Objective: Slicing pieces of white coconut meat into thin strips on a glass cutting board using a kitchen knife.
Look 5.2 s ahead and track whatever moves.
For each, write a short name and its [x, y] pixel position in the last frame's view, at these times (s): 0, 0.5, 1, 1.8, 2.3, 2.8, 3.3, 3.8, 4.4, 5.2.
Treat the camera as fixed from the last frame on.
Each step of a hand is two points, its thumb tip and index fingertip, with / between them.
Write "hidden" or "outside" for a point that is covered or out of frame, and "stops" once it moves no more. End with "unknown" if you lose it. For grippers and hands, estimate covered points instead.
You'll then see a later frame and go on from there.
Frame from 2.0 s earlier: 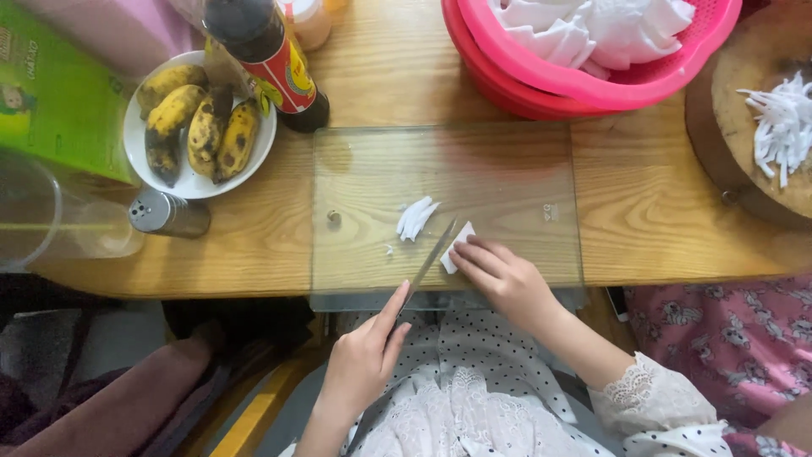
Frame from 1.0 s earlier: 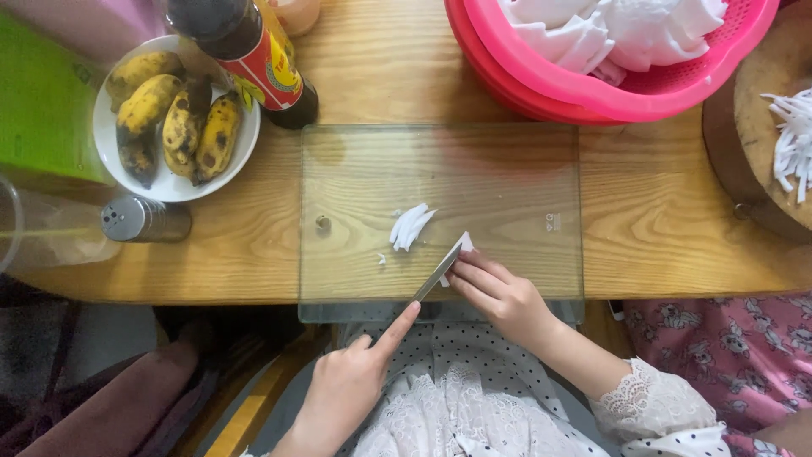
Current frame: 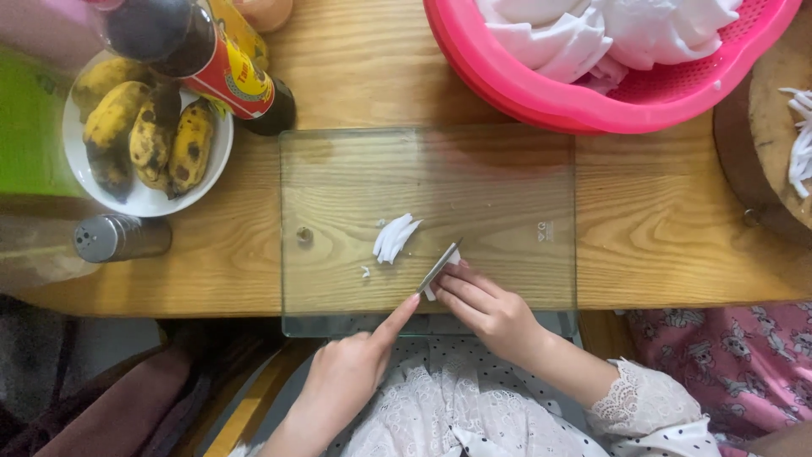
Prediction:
kitchen knife: [431, 275] [434, 271] [436, 272] [397, 302] [385, 304] [391, 288] [409, 287] [418, 291] [423, 287] [431, 269]
left hand: [383, 348]/[411, 299] [390, 346]/[415, 294] [402, 321]/[427, 277] [359, 339]/[385, 316] [357, 366]/[358, 331] [366, 354]/[369, 309] [380, 360]/[384, 313] [377, 376]/[400, 323] [381, 369]/[413, 319] [400, 350]/[414, 291]
right hand: [452, 305]/[438, 291] [452, 305]/[436, 291] [446, 293]/[440, 292] [427, 279]/[425, 263] [434, 226]/[419, 205] [469, 281]/[437, 262] [449, 297]/[431, 286] [443, 298]/[432, 286] [454, 294]/[437, 286] [451, 299]/[433, 284]

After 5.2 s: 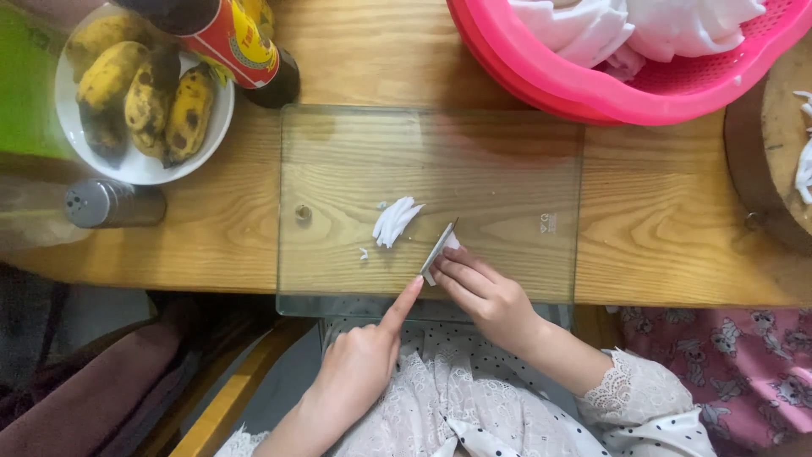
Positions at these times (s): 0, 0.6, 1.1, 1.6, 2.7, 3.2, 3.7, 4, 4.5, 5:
kitchen knife: [431, 258] [418, 266] [398, 292] [394, 287] [424, 280] [424, 279] [439, 257] [439, 255] [441, 249] [414, 279]
flat piece of white coconut meat: [441, 256] [447, 270] [445, 273] [445, 273] [450, 248] [450, 244] [456, 248] [458, 246] [458, 247] [463, 273]
left hand: [396, 337]/[413, 279] [386, 322]/[398, 292] [356, 345]/[374, 316] [354, 341]/[370, 314] [378, 353]/[412, 310] [376, 356]/[416, 310] [401, 331]/[428, 283] [398, 332]/[421, 278] [409, 317]/[437, 269] [365, 330]/[397, 302]
right hand: [451, 289]/[434, 273] [456, 276]/[453, 267] [417, 252]/[420, 247] [400, 239]/[407, 231] [460, 283]/[447, 273] [460, 279]/[447, 271] [459, 282]/[445, 268] [459, 281]/[445, 267] [459, 281]/[446, 267] [450, 268]/[442, 233]

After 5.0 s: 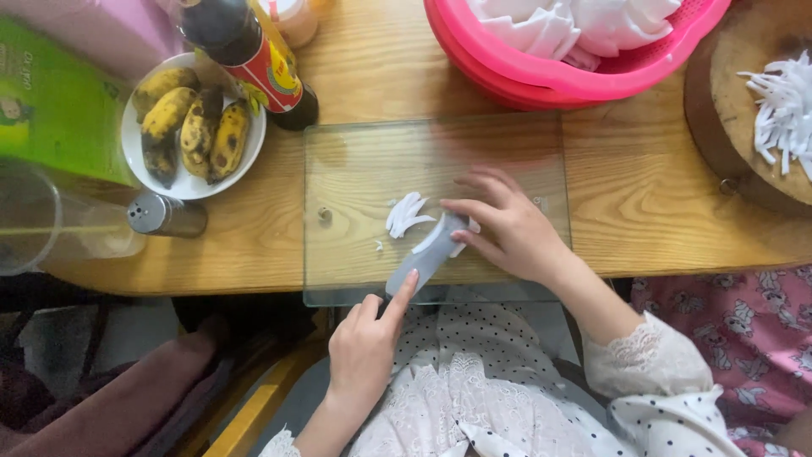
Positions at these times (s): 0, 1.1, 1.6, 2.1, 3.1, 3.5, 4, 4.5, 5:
kitchen knife: [425, 258] [428, 260] [439, 262] [443, 256] [451, 233] [444, 246] [426, 271] [405, 265] [434, 259]
flat piece of white coconut meat: [466, 237] [457, 227] [457, 219] [457, 214] [466, 217] [465, 220] [464, 225] [462, 230] [460, 234]
thin white coconut strip: hidden hidden hidden hidden hidden [450, 220] [430, 230] [408, 236] [408, 236]
left hand: [384, 311]/[410, 275] [397, 325]/[411, 279] [406, 334]/[426, 287] [406, 336]/[436, 281] [424, 296]/[443, 244] [431, 301]/[454, 257] [402, 321]/[409, 287] [382, 337]/[385, 294] [411, 319]/[411, 273]
right hand: [454, 234]/[444, 205] [453, 262]/[453, 248] [459, 257]/[453, 248] [466, 253]/[457, 248] [454, 250]/[453, 244] [458, 256]/[459, 251] [447, 237]/[450, 227] [458, 189]/[454, 183] [473, 256]/[463, 241]

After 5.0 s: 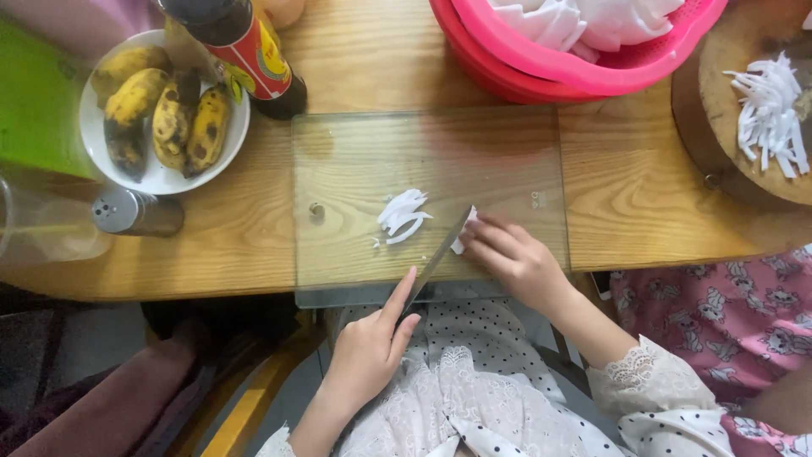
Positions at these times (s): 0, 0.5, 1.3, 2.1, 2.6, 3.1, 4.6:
kitchen knife: [436, 256] [447, 252] [447, 262] [465, 219] [423, 253] [412, 271] [452, 246]
flat piece of white coconut meat: [464, 231] [470, 218] [467, 218] [474, 212] [473, 229] hidden [482, 234]
left hand: [415, 318]/[411, 271] [411, 331]/[428, 278] [403, 342]/[440, 289] [430, 284]/[458, 233] [389, 319]/[410, 279] [350, 335]/[398, 286] [418, 314]/[425, 269]
right hand: [476, 252]/[466, 238] [476, 254]/[465, 245] [471, 251]/[470, 246] [470, 242]/[467, 243] [484, 237]/[481, 228] [422, 233]/[429, 226] [487, 257]/[484, 242]

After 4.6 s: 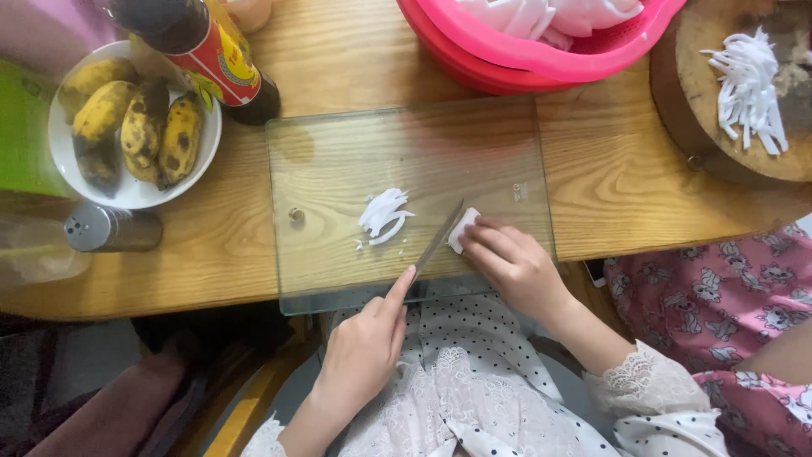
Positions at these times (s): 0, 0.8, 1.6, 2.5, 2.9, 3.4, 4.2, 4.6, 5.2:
kitchen knife: [434, 244] [446, 260] [458, 229] [424, 248] [415, 254] [417, 237] [423, 200] [420, 212] [406, 273]
flat piece of white coconut meat: [463, 230] [462, 219] [459, 215] [429, 225] [430, 208] [429, 196] [427, 196] hidden hidden
thin white coconut strip: hidden hidden hidden hidden hidden hidden hidden [426, 179] [412, 233]
left hand: [403, 315]/[408, 268] [399, 340]/[441, 285] [407, 301]/[458, 245] [390, 333]/[420, 272] [378, 339]/[411, 279] [376, 319]/[409, 260] [394, 269]/[416, 212] [398, 269]/[420, 227] [344, 339]/[392, 290]
right hand: [469, 254]/[465, 238] [464, 253]/[465, 242] [464, 244]/[469, 241] [443, 269]/[432, 253] [445, 260]/[428, 245] [440, 242]/[431, 213] [441, 226]/[433, 207] [449, 225]/[442, 208] [417, 236]/[418, 230]

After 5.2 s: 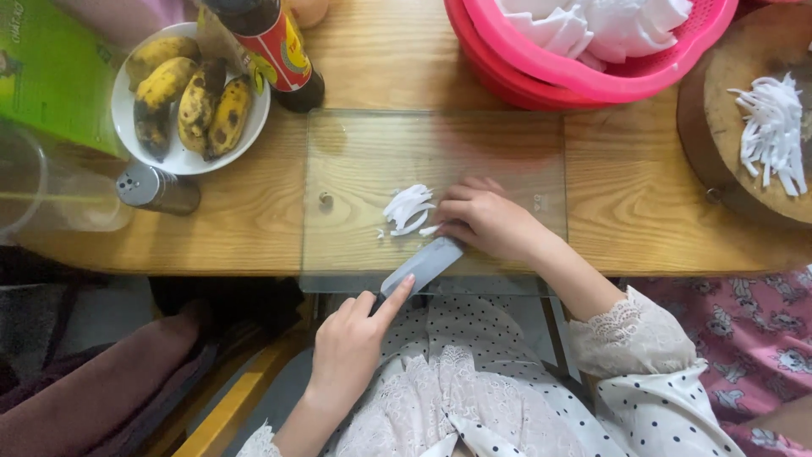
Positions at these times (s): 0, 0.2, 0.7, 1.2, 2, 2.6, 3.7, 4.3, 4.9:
kitchen knife: [422, 265] [413, 289] [418, 242] [408, 249] [434, 258] [450, 252] [456, 242] [460, 208] [431, 246]
flat piece of white coconut meat: hidden hidden [479, 211] [484, 227] [473, 223] [467, 214] [466, 216] [463, 198] hidden
left hand: [356, 321]/[408, 278] [368, 345]/[390, 308] [379, 306]/[390, 264] [392, 300]/[397, 257] [421, 304]/[425, 265] [412, 323]/[444, 274] [422, 320]/[450, 261] [437, 272]/[465, 220] [386, 296]/[418, 257]
right hand: [437, 231]/[439, 226] [436, 236]/[430, 235] [510, 208]/[467, 195] [482, 253]/[494, 217] [476, 250]/[471, 237] [476, 231]/[474, 234] [477, 239]/[478, 237] [474, 241]/[473, 240] [454, 273]/[445, 241]

